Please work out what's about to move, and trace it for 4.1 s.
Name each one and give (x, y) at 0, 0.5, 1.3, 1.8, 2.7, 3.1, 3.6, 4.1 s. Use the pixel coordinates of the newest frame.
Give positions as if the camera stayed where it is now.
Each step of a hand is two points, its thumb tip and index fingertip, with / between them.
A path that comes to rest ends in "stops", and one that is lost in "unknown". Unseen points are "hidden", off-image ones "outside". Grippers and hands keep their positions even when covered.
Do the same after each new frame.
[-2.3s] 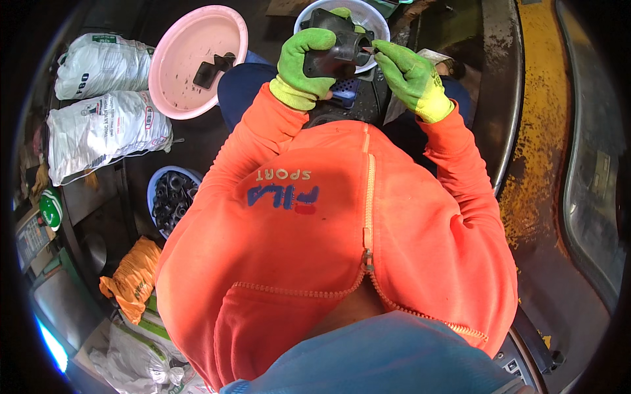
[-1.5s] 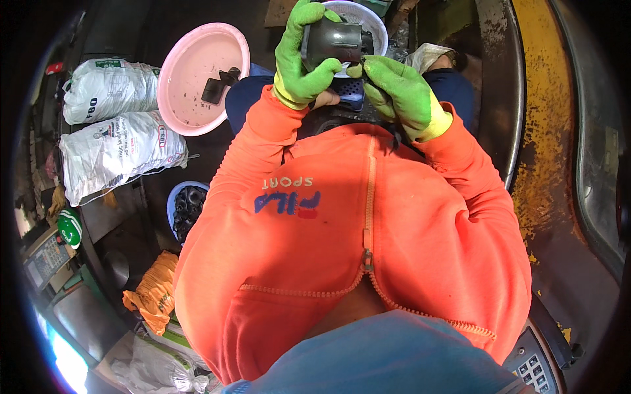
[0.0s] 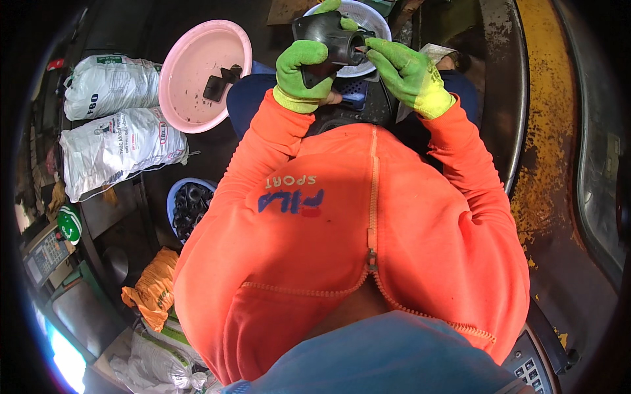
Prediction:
black plastic horn-shaped part: (328, 40) (326, 36) (331, 33) (277, 32) (209, 212) (208, 211) (208, 211) hidden
small trimming knife: (366, 50) (358, 57) (387, 53) (386, 62) (385, 70) (387, 70) (383, 69) (394, 56)
left hand: (332, 73)/(329, 24) (320, 63)/outside (324, 52)/outside (253, 23)/outside (231, 205)/(231, 204) (228, 194)/(229, 193) (221, 137)/(220, 133) (322, 48)/(319, 37)
right hand: (371, 57)/(364, 41) (363, 68)/(357, 55) (400, 42)/(374, 51) (379, 60)/(379, 57) (382, 64)/(383, 70) (384, 68)/(385, 72) (379, 72)/(384, 74) (391, 55)/(390, 49)

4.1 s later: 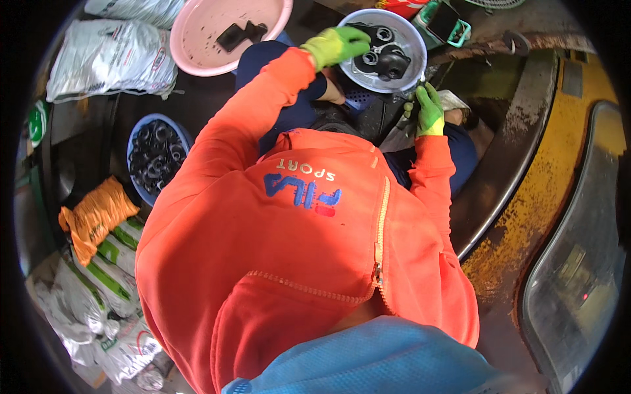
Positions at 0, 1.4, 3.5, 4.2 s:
black plastic horn-shaped part: (368, 61) (415, 97) (424, 120) (413, 129)
left hand: (360, 51)/(362, 39) (420, 112)/(430, 79) (420, 143)/(445, 120) (406, 159)/(435, 137)
right hand: (418, 89)/(418, 83) (421, 112)/(414, 80) (395, 115)/(406, 82) (381, 136)/(382, 105)

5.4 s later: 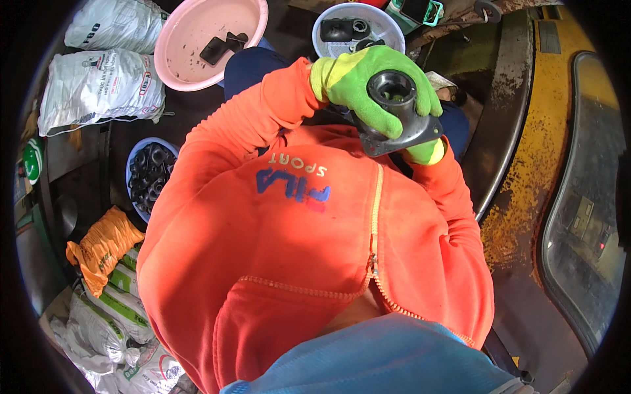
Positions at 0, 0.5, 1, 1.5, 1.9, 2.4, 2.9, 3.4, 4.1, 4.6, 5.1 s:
black plastic horn-shaped part: (396, 108) (426, 72) (410, 91) (394, 109) (416, 79) (414, 84) (390, 118) (415, 84) (370, 34) (405, 60) (364, 62)
left hand: (390, 136)/(419, 113) (412, 96)/(446, 56) (414, 107)/(432, 79) (389, 135)/(419, 115) (391, 96)/(436, 70) (419, 106)/(430, 72) (365, 133)/(421, 121) (422, 101)/(429, 68) (401, 64)/(413, 35) (380, 43)/(397, 24) (354, 26)/(385, 39)
right hand: (368, 117)/(371, 89) (388, 71)/(398, 47) (372, 99)/(382, 58) (359, 132)/(366, 83) (382, 88)/(391, 52) (392, 83)/(395, 51) (358, 116)/(375, 68) (388, 77)/(398, 54) (420, 74)/(395, 89) (420, 67)/(410, 55) (412, 75)/(406, 59)

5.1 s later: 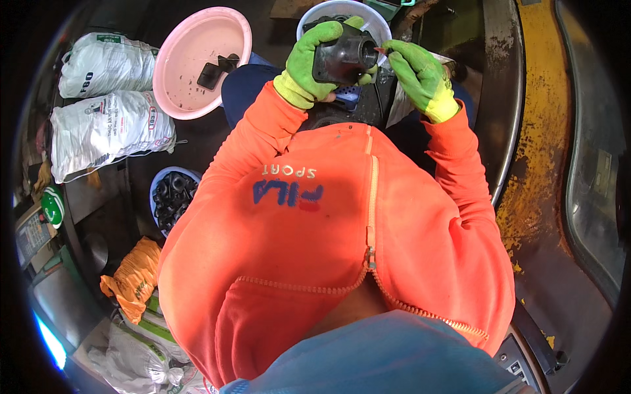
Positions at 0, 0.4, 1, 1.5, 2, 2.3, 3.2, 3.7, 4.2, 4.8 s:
black plastic horn-shaped part: (345, 57) (338, 49) (345, 32) (349, 42) (365, 48) (335, 47) (333, 33) (322, 33) (182, 134) (181, 208)
small trimming knife: (383, 50) (375, 53) (371, 55) (374, 71) (413, 37) (402, 41) (370, 56) (371, 47) (378, 64) (386, 60)
left hand: (324, 24)/(361, 29) (323, 30)/(352, 18) (346, 49)/outside (352, 68)/(344, 10) (346, 82)/(353, 13) (319, 36)/(349, 15) (340, 61)/outside (329, 50)/outside (174, 143)/(178, 137) (188, 196)/(190, 199)
right hand: (394, 58)/(385, 43) (380, 63)/(374, 47) (372, 62)/(363, 52) (383, 63)/(359, 80) (386, 38)/(376, 26) (390, 32)/(383, 22) (370, 68)/(362, 58) (386, 34)/(362, 45) (366, 40)/(361, 49) (375, 40)/(372, 50)

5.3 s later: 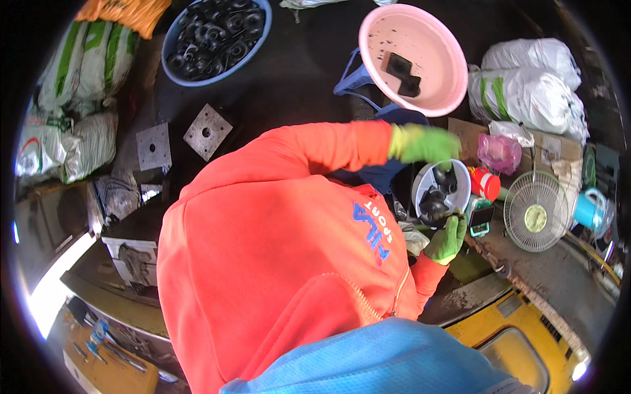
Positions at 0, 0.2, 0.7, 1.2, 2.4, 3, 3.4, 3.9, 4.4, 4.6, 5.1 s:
black plastic horn-shaped part: hidden hidden hidden hidden hidden outside (493, 352) (442, 102) (428, 89) (435, 94) (435, 94)
small trimming knife: (446, 221) (450, 240) (436, 195) (434, 185) (441, 177) (442, 232) (476, 307) (434, 82) (429, 71) (430, 100) (423, 188)
sliding machine door with window: (510, 359) (510, 359) (443, 393) outside (514, 359) (514, 359) (514, 359) (527, 346) (526, 349) (524, 348) (491, 391)
left hand: (437, 167)/(451, 163) (434, 246)/(437, 242) (435, 205)/(430, 208) (431, 195)/(427, 198) (441, 181)/(431, 182) (453, 236)/(446, 237) (486, 316)/(484, 315) (434, 103)/(436, 104) (423, 92)/(426, 86) (469, 130)/(469, 129) (420, 197)/(413, 196)
right hand: (453, 220)/(457, 210) (454, 249)/(466, 245) outside outside outside outside (474, 359)/(484, 355) (487, 351)/(485, 352) (483, 347)/(483, 351) (475, 354)/(470, 356) (446, 380)/(446, 393)

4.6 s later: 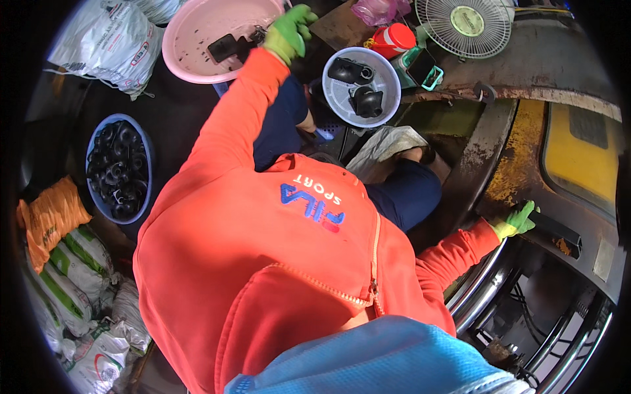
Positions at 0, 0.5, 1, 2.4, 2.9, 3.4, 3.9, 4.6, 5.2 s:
small trimming knife: (268, 37) (335, 102) (329, 115) (312, 103) (313, 103) (313, 104) (313, 99) (419, 98) (429, 125)
sliding machine door with window: (577, 158) (573, 244) (564, 273) (548, 282) stops
left hand: (307, 22)/(310, 20) (341, 110)/(336, 116) (331, 123)/(326, 128) (315, 114)/(312, 119) (316, 115)/(312, 119) (314, 115)/(311, 119) (315, 111)/(314, 115) (390, 109)/(399, 113) (363, 114)/(379, 106)
right hand: (532, 202)/(530, 205) (513, 261)/(524, 275) (520, 305)/(523, 329) (514, 312)/(521, 322) (513, 312)/(520, 319) (512, 310)/(519, 316) (513, 312)/(518, 318) (423, 109)/(415, 98) (447, 116)/(440, 108)

